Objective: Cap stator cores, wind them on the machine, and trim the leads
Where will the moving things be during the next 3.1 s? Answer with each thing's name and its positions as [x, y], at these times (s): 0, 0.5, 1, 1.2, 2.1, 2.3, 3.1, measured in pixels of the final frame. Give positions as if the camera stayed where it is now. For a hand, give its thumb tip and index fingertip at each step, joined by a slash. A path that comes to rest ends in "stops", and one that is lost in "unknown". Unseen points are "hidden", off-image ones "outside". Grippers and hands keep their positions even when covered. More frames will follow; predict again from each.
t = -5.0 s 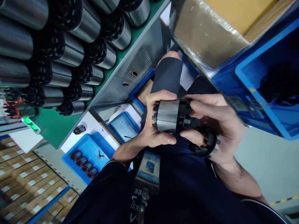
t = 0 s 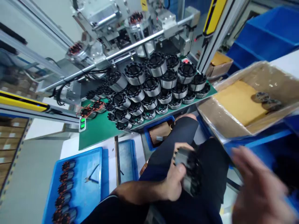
pair of steel stator cores: [188, 169] [84, 186] [57, 196] [47, 199] [80, 110] [74, 107] [74, 107]
copper-wound stator: [87, 113] [87, 113] [87, 115] [89, 121] [96, 134] stops
copper-wound stator: [99, 106] [99, 106] [99, 108] [99, 113] [104, 125] stops
left hand: [179, 160]/[190, 149] [102, 178]/[124, 159] unknown
right hand: [219, 191]/[237, 166] [129, 161]/[121, 149] [91, 122]/[92, 114] [88, 127]/[94, 121] [149, 177]/[138, 170] [155, 174]/[145, 167] [165, 179]/[152, 170]

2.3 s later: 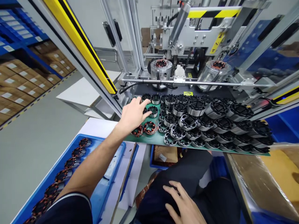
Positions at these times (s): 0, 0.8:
right hand: [171, 203]/[162, 188] [174, 213]/[162, 194]

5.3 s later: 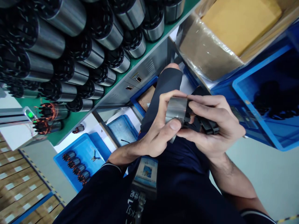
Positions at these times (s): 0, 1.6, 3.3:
pair of steel stator cores: [177, 113] [160, 102] [178, 124]
black plastic end cap: [190, 113] [165, 91] hidden
black plastic end cap: [209, 123] [179, 118] hidden
left hand: [178, 114]/[183, 94] [134, 94]/[170, 86] [175, 109]/[185, 117]
right hand: [176, 128]/[189, 103] [168, 134]/[185, 101] [266, 89]/[270, 86]

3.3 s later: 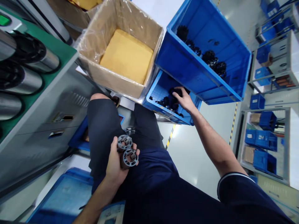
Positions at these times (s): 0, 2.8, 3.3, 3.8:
pair of steel stator cores: [128, 151] hidden [107, 162] [107, 156]
black plastic end cap: [177, 93] [112, 159] [115, 160] [107, 147]
bunch of black plastic end caps: hidden [129, 155] [127, 158] [187, 98]
right hand: [171, 94]/[173, 91] [116, 173]/[98, 147] [109, 186]/[100, 155] [182, 97]/[184, 89]

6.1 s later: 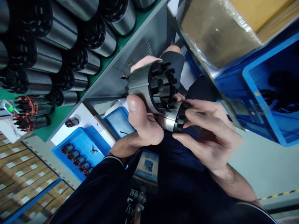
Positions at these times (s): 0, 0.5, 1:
pair of steel stator cores: [158, 98] [160, 117] hidden
black plastic end cap: [162, 86] [157, 102] hidden
black plastic end cap: [182, 117] [171, 127] hidden
left hand: [108, 85]/[175, 70] [138, 94]/[168, 110] unknown
right hand: [171, 135]/[188, 112] [163, 138]/[165, 117] unknown

